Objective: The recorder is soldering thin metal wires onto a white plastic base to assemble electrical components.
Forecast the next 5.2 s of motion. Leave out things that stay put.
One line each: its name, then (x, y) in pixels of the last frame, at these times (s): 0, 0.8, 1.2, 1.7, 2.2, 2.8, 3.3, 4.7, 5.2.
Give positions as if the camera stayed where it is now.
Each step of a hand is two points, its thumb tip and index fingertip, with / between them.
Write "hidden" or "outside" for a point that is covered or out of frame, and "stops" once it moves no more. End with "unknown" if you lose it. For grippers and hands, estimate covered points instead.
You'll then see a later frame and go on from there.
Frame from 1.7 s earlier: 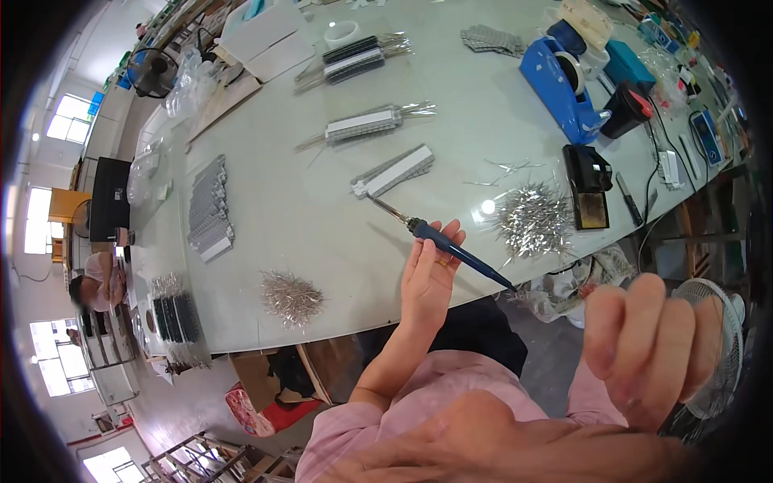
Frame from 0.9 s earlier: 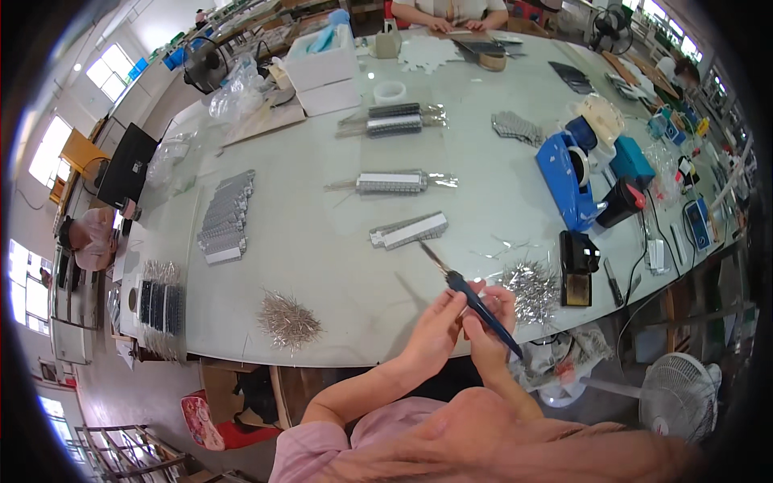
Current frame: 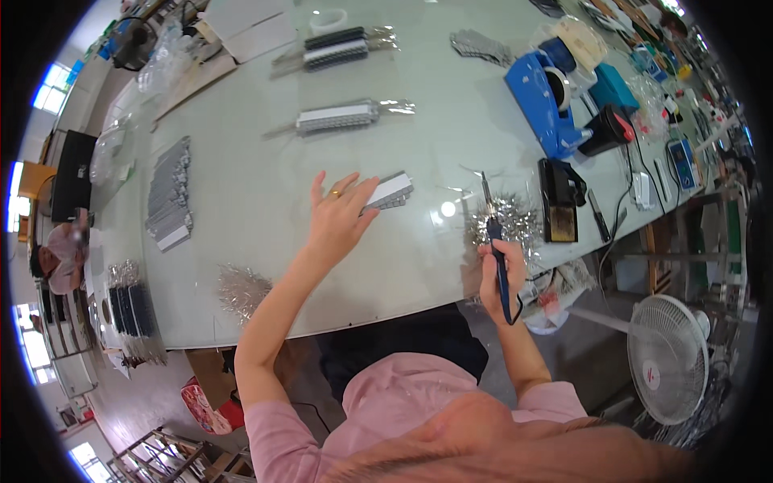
blue soldering iron: (496, 244) (450, 259) (464, 256) (476, 270) (484, 298) (475, 305) (479, 303) (401, 310) (394, 309)
white and gray strip base: (378, 192) (375, 205) (372, 205) (377, 250) (378, 270) stops
left hand: (373, 211)/(376, 180) (368, 223)/(370, 190) (367, 223)/(365, 192) (368, 270)/(369, 236) (394, 311)/(394, 277) (393, 312)/(396, 278) (318, 310)/(300, 285) (343, 314)/(326, 285) (345, 315)/(330, 284)
right hand: (489, 253)/(495, 240) (437, 273)/(438, 261) (453, 267)/(457, 257) (466, 282)/(467, 271) (474, 300)/(483, 290) (463, 304)/(469, 296) (471, 303)/(477, 299) (393, 313)/(392, 305) (389, 311)/(388, 304)

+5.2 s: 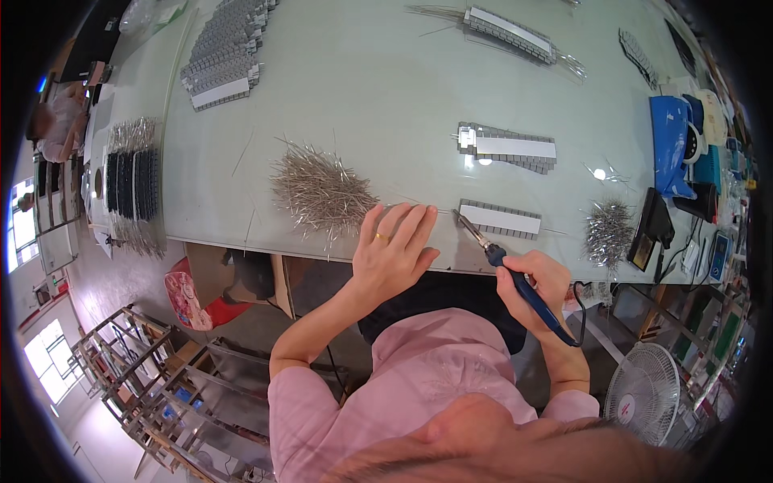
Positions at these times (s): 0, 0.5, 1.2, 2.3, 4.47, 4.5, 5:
blue soldering iron: (511, 270) (506, 271) (582, 269) (604, 269) (570, 278) (572, 282) (567, 296)
white and gray strip base: (500, 219) (500, 219) (496, 219) (516, 33) (510, 30) stops
white and gray strip base: (516, 147) (516, 147) (516, 147) (516, 147) (495, 222) stops
left hand: (429, 250)/(432, 211) (425, 251)/(427, 216) (496, 280)/(499, 216) (506, 37)/(524, 26) (479, 264)/(498, 231) stops
right hand: (500, 270)/(509, 264) (496, 271)/(504, 264) (580, 267)/(586, 264) (607, 268)/(609, 266) (556, 279)/(574, 273) (561, 284)/(577, 278) (558, 294)/(570, 289)

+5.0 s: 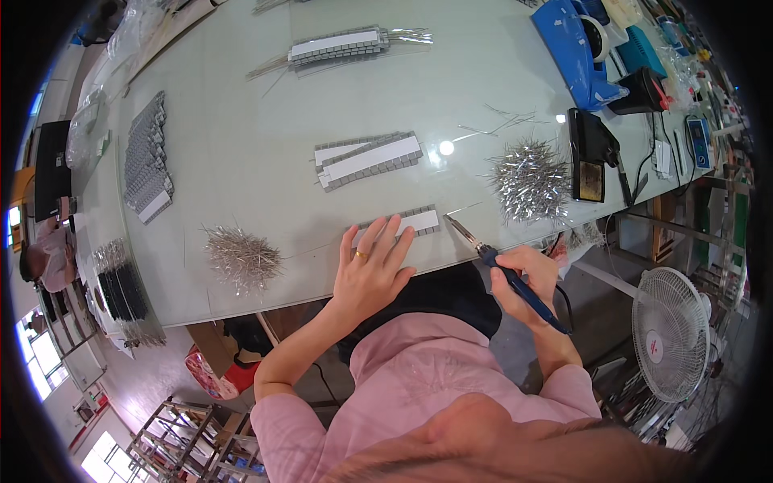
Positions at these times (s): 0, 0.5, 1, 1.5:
blue soldering iron: (502, 269) (503, 264) (479, 268) (421, 274)
left hand: (406, 269)/(409, 232) (405, 271)/(406, 235) (351, 273)/(329, 244) (356, 274)/(335, 244)
right hand: (492, 270)/(501, 261) (495, 265)/(501, 258) (470, 271)/(477, 261) (412, 273)/(415, 265)

